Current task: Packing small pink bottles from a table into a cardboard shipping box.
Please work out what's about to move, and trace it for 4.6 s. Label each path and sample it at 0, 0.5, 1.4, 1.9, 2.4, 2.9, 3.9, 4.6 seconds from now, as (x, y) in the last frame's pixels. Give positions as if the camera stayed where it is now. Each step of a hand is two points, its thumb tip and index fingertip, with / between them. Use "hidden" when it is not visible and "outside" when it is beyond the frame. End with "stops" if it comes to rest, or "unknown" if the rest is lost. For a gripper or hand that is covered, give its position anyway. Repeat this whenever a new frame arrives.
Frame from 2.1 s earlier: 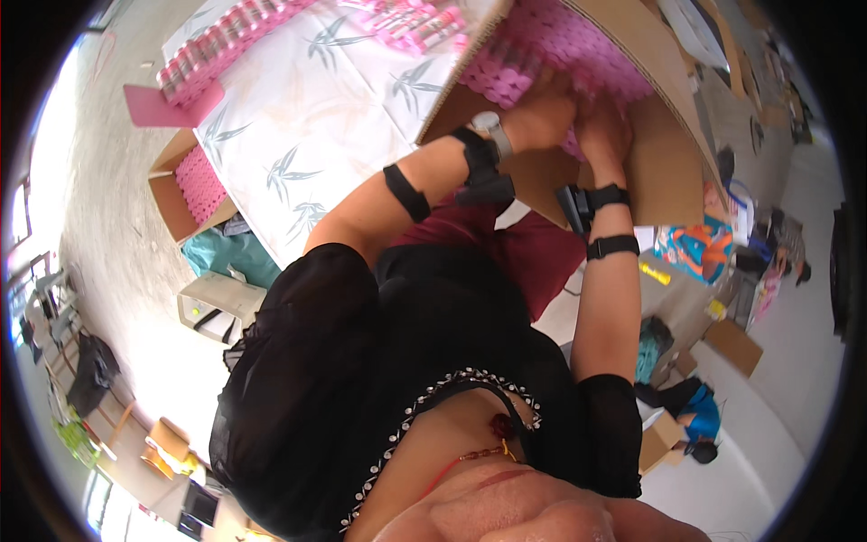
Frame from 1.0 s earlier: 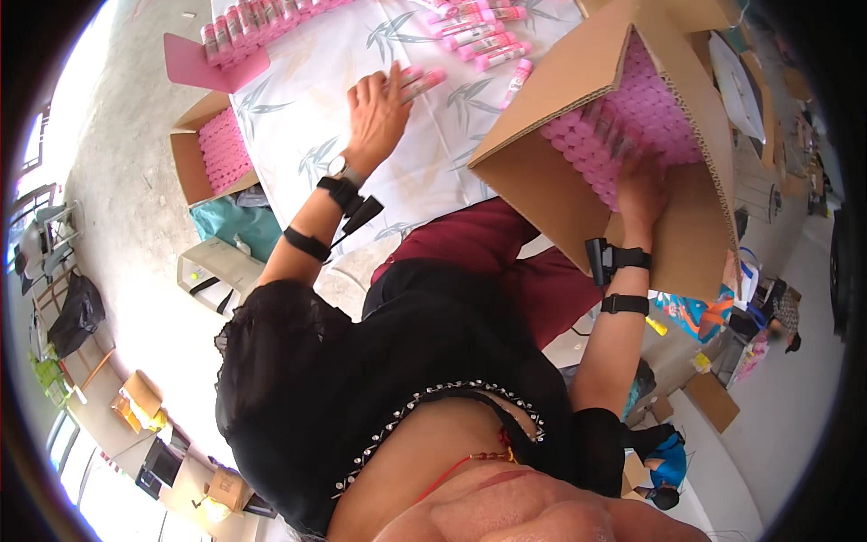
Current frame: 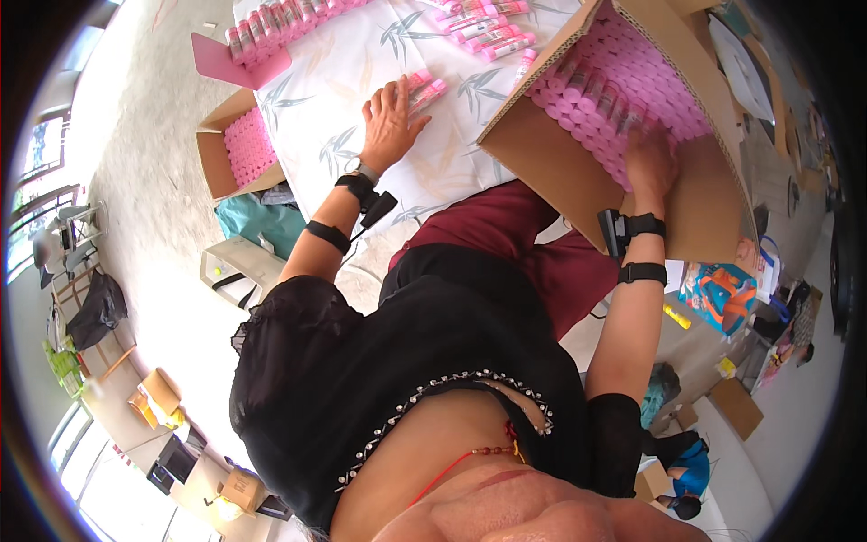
pair of pink-capped bottles: (420, 89) (440, 163) (600, 79) (603, 93) (604, 104) (608, 101) hidden hidden
left hand: (424, 117)/(406, 78) (425, 180)/(431, 141) (601, 92)/(590, 68) (602, 107)/(606, 89) (605, 120)/(616, 95) (607, 117)/(618, 102) (600, 119)/(613, 94) (596, 119)/(616, 96)
right hand: (636, 125)/(654, 124) (631, 121)/(646, 123) (625, 105)/(635, 98) (620, 112)/(626, 94) (621, 117)/(625, 95) (616, 115)/(627, 95) (614, 117)/(629, 97) (615, 111)/(624, 92)

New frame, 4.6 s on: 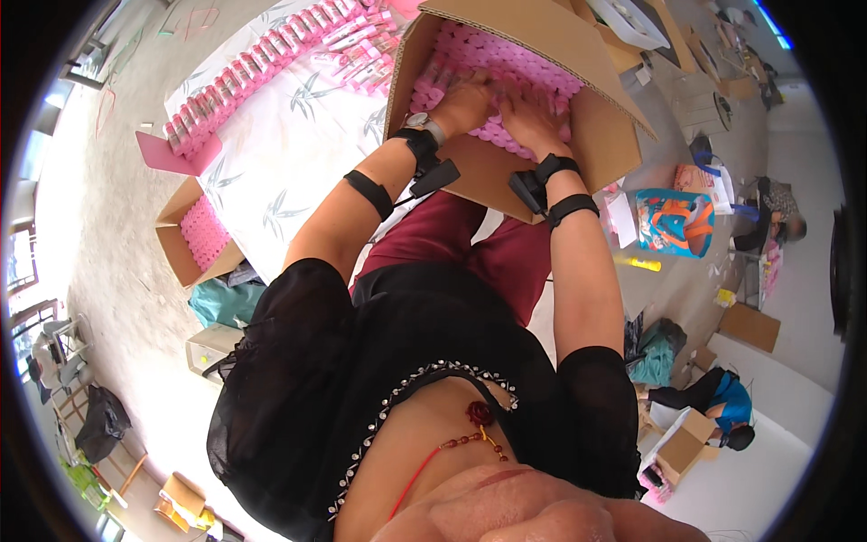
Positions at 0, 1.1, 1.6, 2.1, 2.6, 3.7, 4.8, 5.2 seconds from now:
pair of pink-capped bottles: hidden (393, 74) (327, 137) (329, 140) (330, 138) (465, 105) (471, 83) (471, 83)
left hand: (489, 111)/(500, 83) (392, 94)/(386, 80) (326, 162)/(320, 147) (332, 164)/(323, 151) (332, 161)/(318, 142) (445, 131)/(437, 93) (479, 91)/(489, 63) (486, 93)/(485, 73)

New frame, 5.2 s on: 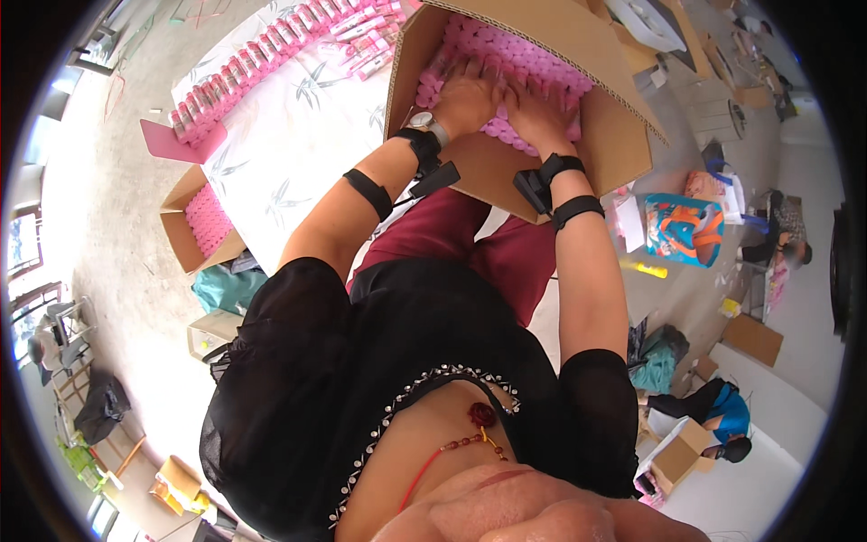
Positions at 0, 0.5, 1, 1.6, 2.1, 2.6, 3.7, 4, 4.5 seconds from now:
small pink-capped bottle: (424, 87) (424, 87) (424, 87) (425, 86) (399, 72) (370, 113) (344, 150) stops
small pink-capped bottle: (381, 62) (381, 62) (381, 62) (381, 62) (389, 58) (363, 102) (335, 140) stops
left hand: (499, 86)/(498, 65) (541, 78)/(500, 50) (526, 108)/(518, 86) (429, 107)/(434, 98) (393, 84)/(384, 64) (368, 131)/(351, 103) (327, 157)/(325, 140) (342, 164)/(331, 140) (345, 167)/(326, 139)
right hand: (509, 93)/(511, 76) (499, 88)/(506, 55) (513, 100)/(516, 82) (507, 101)/(510, 90) (498, 97)/(500, 72) (482, 85)/(485, 61) (477, 82)/(483, 59) stops

